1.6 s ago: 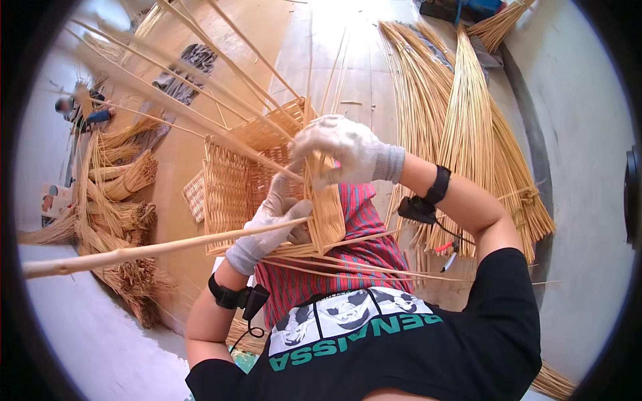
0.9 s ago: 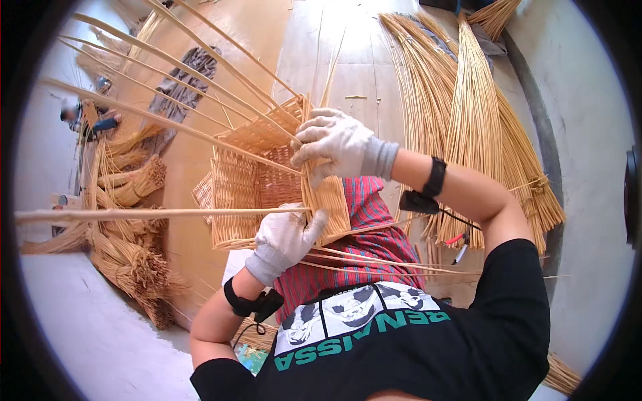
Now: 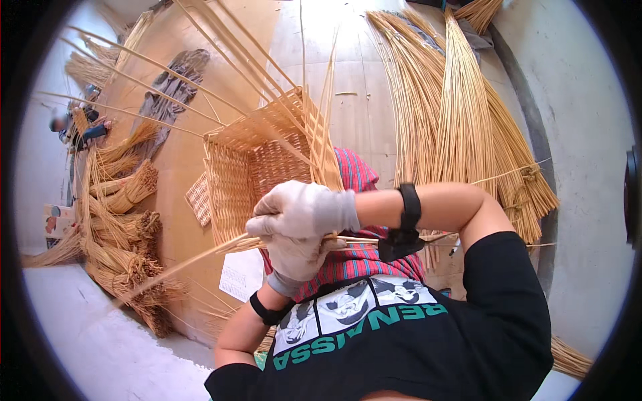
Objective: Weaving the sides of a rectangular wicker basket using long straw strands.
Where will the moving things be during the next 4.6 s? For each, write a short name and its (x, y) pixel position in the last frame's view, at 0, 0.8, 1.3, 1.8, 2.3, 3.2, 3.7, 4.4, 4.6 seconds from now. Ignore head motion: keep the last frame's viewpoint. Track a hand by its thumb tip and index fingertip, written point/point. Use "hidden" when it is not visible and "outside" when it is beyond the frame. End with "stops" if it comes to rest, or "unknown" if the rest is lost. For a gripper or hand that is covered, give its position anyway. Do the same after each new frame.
rectangular wicker basket: (271, 172) (279, 203) (288, 191) (286, 189) (276, 195) stops
left hand: (335, 239)/(320, 214) (315, 173)/(309, 165) (321, 176)/(327, 164) (323, 176)/(327, 167) (331, 172)/(332, 158) (339, 157)/(338, 155) (307, 155)/(319, 153) (309, 171)/(319, 159) (305, 164)/(315, 155)
right hand: (255, 225)/(266, 225) (303, 152)/(289, 132) (316, 107)/(325, 98) (303, 86)/(319, 78) (316, 118)/(319, 111) (319, 113)/(325, 103) (332, 143)/(331, 124) (298, 128)/(282, 113) (307, 120)/(309, 110)

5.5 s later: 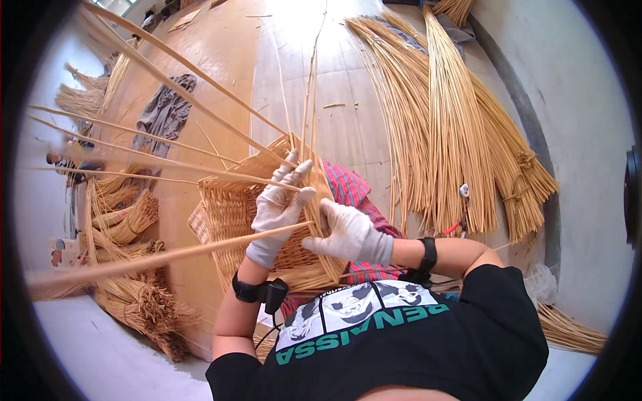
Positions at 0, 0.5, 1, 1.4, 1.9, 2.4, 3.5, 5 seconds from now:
rectangular wicker basket: (269, 216) (269, 220) (267, 214) (272, 226) (274, 225) (273, 227) (274, 226) (267, 230)
left hand: (312, 189)/(305, 164) (305, 182)/(296, 151) (301, 177)/(310, 160) (300, 180)/(314, 175) (312, 184)/(313, 171) (301, 175)/(307, 168) (316, 174)/(302, 150) (310, 172)/(312, 163)
right hand: (304, 240)/(319, 214) (296, 232)/(286, 206) (270, 246)/(262, 228) (300, 177)/(283, 153) (308, 110)/(319, 103) (307, 148)/(301, 117) (309, 209)/(333, 187) (265, 224)/(260, 216)

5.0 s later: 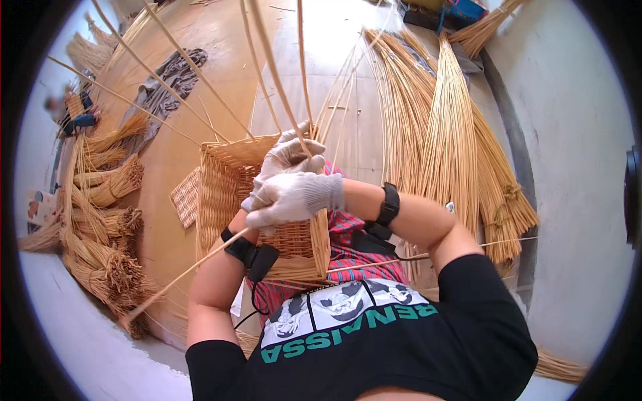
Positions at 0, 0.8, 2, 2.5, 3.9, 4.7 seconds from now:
rectangular wicker basket: (264, 209) (269, 205) (263, 145) (246, 156) (246, 181) (235, 184)
left hand: (319, 158)/(321, 151) (316, 159)/(315, 134) (202, 252)/(183, 232) (239, 197)/(212, 161) (286, 217)/(265, 202) (304, 203)/(304, 184)
right hand: (263, 201)/(259, 194) (305, 76)/(299, 54) (302, 98)/(299, 103) (298, 115)/(297, 118) (309, 168)/(305, 165) (312, 167)/(305, 168)

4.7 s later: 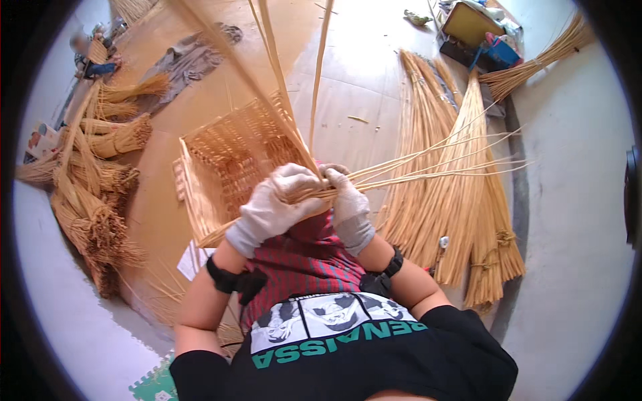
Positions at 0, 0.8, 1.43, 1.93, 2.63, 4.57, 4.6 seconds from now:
left hand: (317, 204)/(321, 186) (317, 210)/(319, 183) (327, 197)/(318, 189) (326, 196)/(318, 187) (323, 187)/(318, 180) (310, 225)/(326, 177) (311, 225)/(325, 177)
right hand: (330, 171)/(323, 171) (377, 198)/(378, 184) (376, 176)/(372, 167) (405, 181)/(406, 174) (354, 203)/(337, 189) (320, 159)/(281, 115) (335, 177)/(282, 135)

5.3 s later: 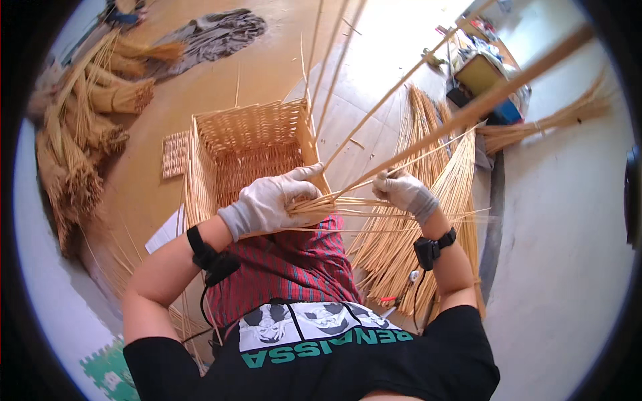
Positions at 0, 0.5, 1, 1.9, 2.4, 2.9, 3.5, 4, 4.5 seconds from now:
rectangular wicker basket: (257, 168) (280, 169) (287, 169) (300, 183) (302, 187) (295, 184) (297, 181) (307, 188) (302, 186)
left hand: (307, 220)/(318, 196) (300, 224)/(319, 198) (293, 229)/(310, 208) (297, 259)/(304, 255) (308, 251)/(316, 247) (314, 257)/(326, 246) (315, 248)/(327, 237) (339, 258)/(335, 249) (331, 259)/(331, 244)
right hand: (377, 180)/(381, 178) (364, 181)/(370, 182) (314, 195)/(299, 179) (371, 182)/(371, 178) (352, 164)/(354, 152) (358, 125)/(361, 114) (373, 231)/(377, 224) (383, 263)/(363, 269) (346, 205)/(345, 214)

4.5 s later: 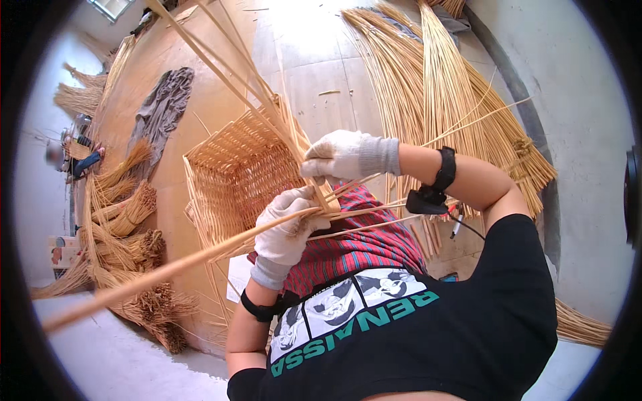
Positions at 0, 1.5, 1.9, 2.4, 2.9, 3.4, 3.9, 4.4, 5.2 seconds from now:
rectangular wicker basket: (256, 180) (257, 182) (257, 175) (256, 183) (255, 175) (247, 182) (228, 200) (228, 183) (235, 194)
left hand: (327, 222)/(315, 209) (325, 217)/(315, 194) (320, 217)/(309, 202) (321, 222)/(316, 191) (321, 210)/(305, 187) (312, 205)/(296, 185) (297, 177)/(283, 168) (300, 185)/(282, 168) (302, 188)/(295, 177)
right hand: (298, 169)/(313, 173) (317, 137)/(313, 129) (382, 165)/(391, 160) (300, 146)/(297, 132) (322, 113)/(322, 100) (337, 103)/(327, 95) unknown

